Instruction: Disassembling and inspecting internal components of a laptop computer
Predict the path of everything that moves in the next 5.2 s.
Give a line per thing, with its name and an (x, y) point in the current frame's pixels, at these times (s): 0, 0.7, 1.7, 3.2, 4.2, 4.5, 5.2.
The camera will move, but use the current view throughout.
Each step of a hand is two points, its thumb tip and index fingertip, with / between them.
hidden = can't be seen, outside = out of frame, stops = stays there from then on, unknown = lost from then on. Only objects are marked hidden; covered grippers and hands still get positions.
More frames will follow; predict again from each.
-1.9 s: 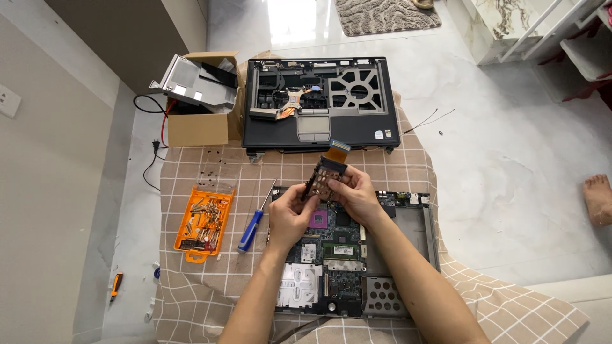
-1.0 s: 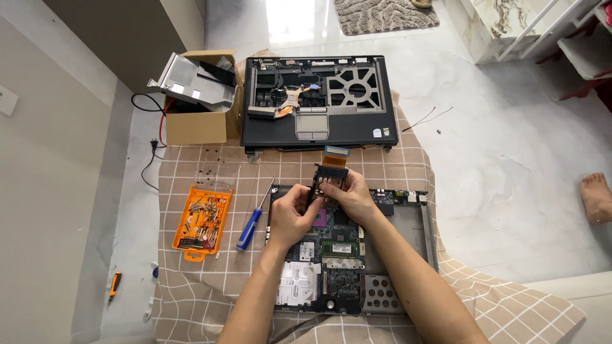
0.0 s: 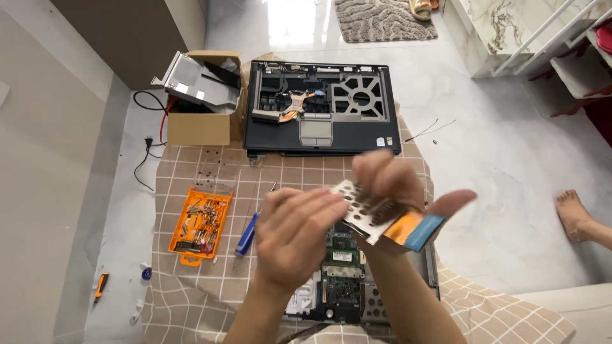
perforated metal card cage with ribbon cable: (375, 212) (346, 138) (344, 153) (372, 216) (361, 215) (349, 225) (382, 202)
left hand: (336, 209)/(345, 207) (353, 216)/(356, 188) (360, 214)/(357, 195) (334, 260)/(334, 228) (247, 276)/(285, 237) (239, 263)/(278, 252) (346, 226)/(326, 208)
right hand: (471, 200)/(382, 201) (373, 164)/(375, 138) (368, 184)/(357, 164) (445, 217)/(361, 179) (392, 252)/(337, 199) (387, 249)/(361, 181) (416, 214)/(430, 183)

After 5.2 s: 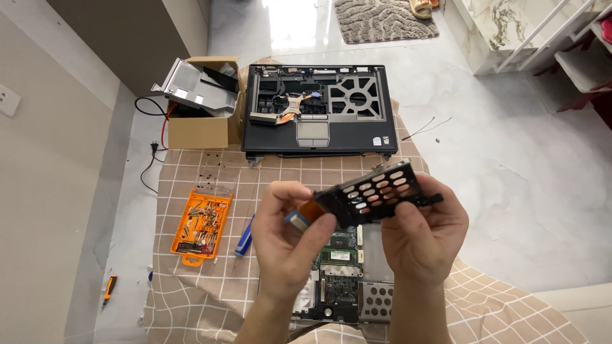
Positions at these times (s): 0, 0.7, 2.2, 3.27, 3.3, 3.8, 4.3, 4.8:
perforated metal card cage with ribbon cable: (368, 197) (376, 188) (358, 267) (395, 187) (399, 193) (416, 216) (410, 206) (372, 186)
left hand: (331, 219)/(312, 203) (317, 221)/(308, 207) (324, 209)/(333, 208) (337, 211)/(326, 204) (336, 214)/(324, 209) (359, 293)/(359, 275) (384, 312)/(359, 312) (371, 272)/(382, 277)
right hand: (404, 208)/(417, 177) (375, 219)/(385, 180) (370, 224)/(370, 212) (351, 207)/(357, 186) (351, 210)/(357, 181) (387, 264)/(353, 211) (395, 273)/(346, 227) (396, 242)/(328, 229)

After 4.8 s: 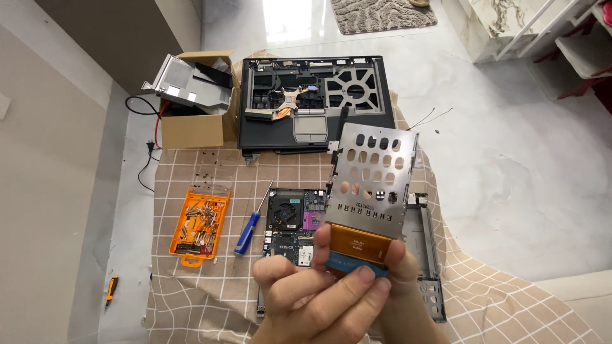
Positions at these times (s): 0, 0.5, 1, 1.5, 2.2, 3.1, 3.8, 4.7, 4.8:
perforated metal card cage with ribbon cable: (369, 187) (410, 214) (299, 200) (309, 175) (300, 181) (343, 194) (336, 194) (337, 213) (347, 223)
left hand: (370, 280)/(382, 284) (300, 251)/(299, 245) (309, 211)/(300, 199) (304, 173)/(304, 169) (311, 180)/(311, 179) (326, 195)/(338, 193) (342, 208)/(327, 226) (345, 222)/(347, 212) (352, 233)/(358, 226)
right hand: (396, 245)/(325, 233) (430, 298)/(361, 193) (317, 239)/(315, 192) (324, 175)/(314, 163) (386, 157)/(328, 147) (411, 162)/(335, 141) (420, 168)/(336, 143) (421, 178)/(349, 147) (438, 178)/(353, 147)

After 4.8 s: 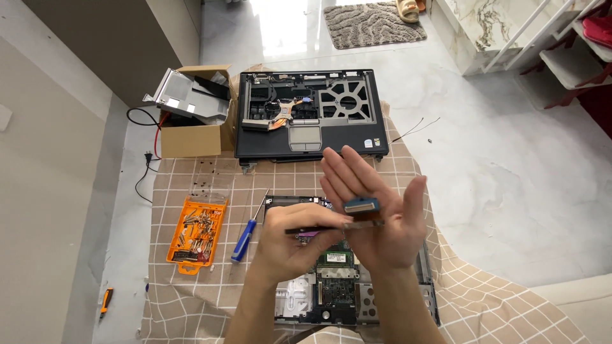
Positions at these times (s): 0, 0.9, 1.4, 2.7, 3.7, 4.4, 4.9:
perforated metal card cage with ribbon cable: (339, 222) (271, 192) (304, 215) (360, 267) (344, 192) (332, 207) (361, 234)
left hand: (344, 232)/(350, 224) (272, 206)/(278, 197) (315, 221)/(317, 207) (342, 238)/(341, 208) (302, 211)/(296, 184) (307, 217)/(304, 201) (309, 232)/(322, 188)
right hand: (422, 179)/(344, 152) (332, 212)/(347, 172) (337, 195)/(357, 158) (352, 223)/(361, 209) (347, 197)/(348, 192) (345, 233)/(360, 182) (350, 272)/(369, 184)

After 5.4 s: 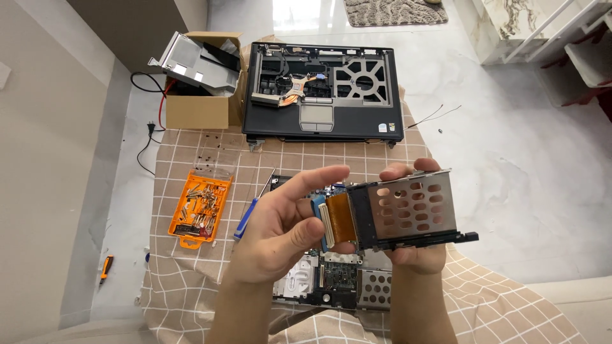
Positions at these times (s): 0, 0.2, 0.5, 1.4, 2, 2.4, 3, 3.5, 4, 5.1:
perforated metal card cage with ribbon cable: (400, 210) (400, 211) (384, 222) (372, 197) (374, 197) (381, 184) (343, 193) (361, 176) (358, 174) (347, 158)
left hand: (324, 227)/(347, 173) (326, 221)/(350, 174) (334, 217)/(339, 184) (354, 231)/(316, 210) (349, 213)/(335, 205) (347, 217)/(333, 179) (335, 206)/(321, 165) (343, 204)/(329, 181) (349, 202)/(331, 201) (324, 178)/(322, 145)
right hand: (399, 255)/(422, 164) (398, 255)/(424, 167) (369, 262)/(409, 180) (353, 232)/(384, 187) (357, 219)/(391, 170) (355, 211)/(402, 158) (344, 221)/(378, 180) (343, 223)/(360, 185) (350, 211)/(351, 180) (340, 190)/(350, 152)

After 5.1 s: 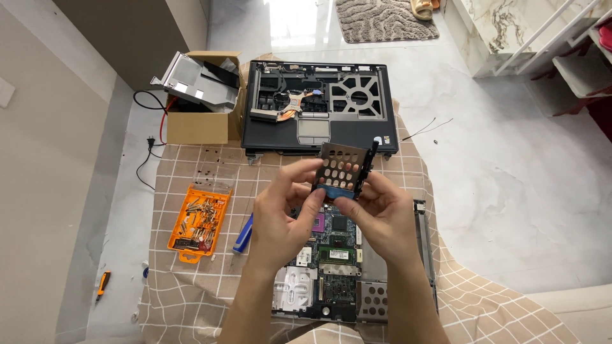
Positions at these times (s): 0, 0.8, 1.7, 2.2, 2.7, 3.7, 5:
perforated metal card cage with ribbon cable: (341, 171) (326, 151) (315, 176) (318, 179) (320, 183) stops
left hand: (320, 190)/(317, 159) (327, 178)/(323, 173) (324, 207)/(318, 191) (322, 205)/(319, 196) (327, 209)/(307, 180) (330, 209)/(318, 191) (331, 210)/(319, 204)
right hand: (335, 202)/(345, 165) (335, 179)/(344, 151) (325, 203)/(328, 169) (326, 197)/(329, 175) (327, 195)/(329, 179) (328, 193)/(329, 182) (330, 191)/(330, 185)

